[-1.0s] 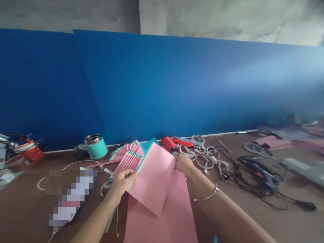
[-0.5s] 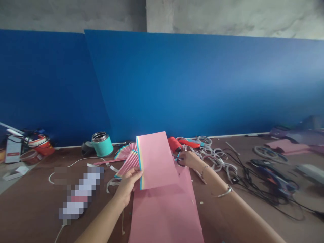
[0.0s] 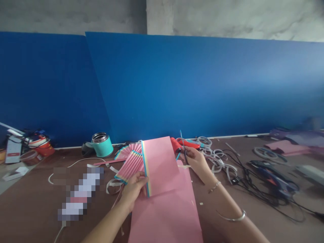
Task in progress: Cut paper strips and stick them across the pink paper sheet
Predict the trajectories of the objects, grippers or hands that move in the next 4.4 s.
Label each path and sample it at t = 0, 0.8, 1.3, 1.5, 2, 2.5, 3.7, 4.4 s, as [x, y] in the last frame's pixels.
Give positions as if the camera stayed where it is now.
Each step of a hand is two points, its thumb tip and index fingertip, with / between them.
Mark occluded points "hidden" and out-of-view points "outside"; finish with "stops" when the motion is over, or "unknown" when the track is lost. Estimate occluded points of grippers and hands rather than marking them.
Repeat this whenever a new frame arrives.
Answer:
small pink paper sheet with blue and yellow edge: [160, 165] [160, 186] [161, 164] [151, 165] [144, 167] [144, 166] [153, 177] [155, 176]
black-handled scissors: [184, 150] [180, 152] [189, 160] [185, 161] [176, 179] [175, 176] [180, 177] [181, 167]
left hand: [150, 177]/[148, 178] [141, 169]/[140, 162] [152, 178]/[155, 175] [146, 170]/[146, 169] [134, 166]/[134, 167] [135, 167]/[133, 167] [149, 181]/[147, 167] [142, 177]/[135, 191]
right hand: [181, 155]/[180, 150] [177, 161]/[178, 155] [183, 159]/[183, 158] [179, 164]/[180, 161] [182, 180]/[176, 187] [178, 173]/[171, 184] [186, 177]/[176, 183] [176, 169]/[176, 165]

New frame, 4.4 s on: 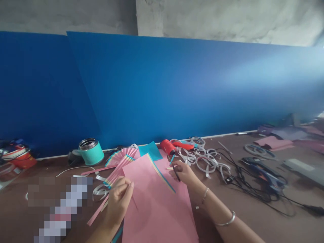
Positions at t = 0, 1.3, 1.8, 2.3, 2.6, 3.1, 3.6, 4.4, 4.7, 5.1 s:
small pink paper sheet with blue and yellow edge: [148, 182] [148, 182] [147, 175] [149, 169] [148, 181] [158, 187] stops
left hand: [134, 185]/[127, 201] [134, 169]/[134, 159] [135, 164]/[132, 164] [135, 159]/[133, 160] [133, 180]/[131, 173] [129, 201]/[129, 183] [158, 224]/[161, 200] [154, 217]/[156, 200] [148, 210]/[150, 200] [152, 219]/[158, 202]
right hand: [170, 172]/[170, 168] [176, 167]/[174, 165] [163, 180]/[158, 182] [108, 237]/[104, 225] [148, 208]/[138, 205] [191, 170]/[187, 169] [193, 170]/[190, 167] [183, 165]/[179, 165] [188, 165]/[184, 163] [188, 168]/[186, 165]

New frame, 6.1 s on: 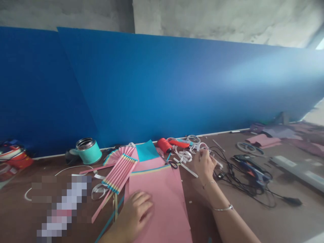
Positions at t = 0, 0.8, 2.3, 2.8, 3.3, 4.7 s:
white tape roll: [203, 150] [161, 165] [173, 167] [175, 168] [176, 174] [185, 186]
white tape strip: hidden hidden [149, 167] [150, 172] [150, 183] [155, 203]
left hand: [150, 211]/[156, 207] [149, 180]/[154, 167] [134, 164]/[129, 159] [132, 171]/[126, 166] [129, 186]/[126, 180] [127, 205]/[130, 196]
right hand: [199, 154]/[198, 151] [159, 176]/[157, 176] [170, 169]/[166, 173] [171, 171]/[167, 174] [177, 177]/[178, 181] [185, 196]/[183, 198]

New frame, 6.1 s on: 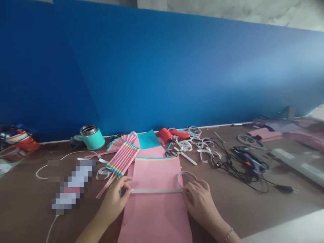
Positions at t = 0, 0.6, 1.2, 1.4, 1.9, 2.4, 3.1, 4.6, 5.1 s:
white tape roll: [188, 181] [189, 176] [205, 155] [204, 158] stops
white tape strip: [156, 191] [157, 185] [151, 167] [151, 170] [150, 174] [144, 191] stops
left hand: [130, 188]/[132, 183] [128, 188]/[128, 185] [134, 171]/[142, 162] [143, 169]/[152, 158] [135, 171]/[139, 164] [130, 187]/[136, 189] stops
right hand: [189, 192]/[186, 195] [188, 184]/[188, 190] [198, 154]/[196, 149] [174, 168]/[168, 147] [155, 175]/[157, 181] [145, 192]/[145, 196] [144, 193]/[146, 196] [144, 192]/[144, 197] [144, 193]/[143, 197]

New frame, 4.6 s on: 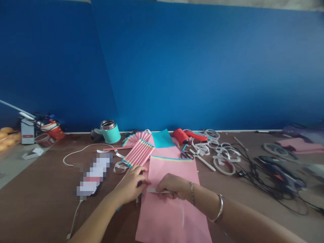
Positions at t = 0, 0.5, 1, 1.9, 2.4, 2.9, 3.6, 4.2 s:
left hand: [146, 183]/[150, 185] [146, 184]/[150, 185] [146, 185]/[150, 186] [149, 186]/[150, 186] [149, 185]/[149, 185] [154, 199]/[153, 181] [155, 191]/[155, 186] [152, 191]/[155, 181]

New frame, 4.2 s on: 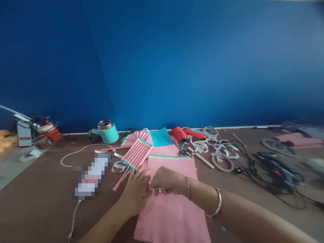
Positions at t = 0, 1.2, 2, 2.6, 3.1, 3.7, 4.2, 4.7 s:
white tape strip: [160, 189] [159, 178] [164, 181] [173, 180] [172, 186] [174, 190] stops
left hand: [151, 190]/[154, 180] [146, 180]/[151, 177] [151, 180]/[147, 187] [150, 178]/[149, 187] [148, 183]/[146, 192] [149, 186]/[148, 193] stops
right hand: [154, 189]/[156, 194] [162, 179]/[164, 183] [170, 187]/[162, 176] [197, 182]/[189, 170] [198, 186]/[193, 170] [201, 190]/[196, 174] [201, 193]/[197, 176] [200, 192]/[197, 176]

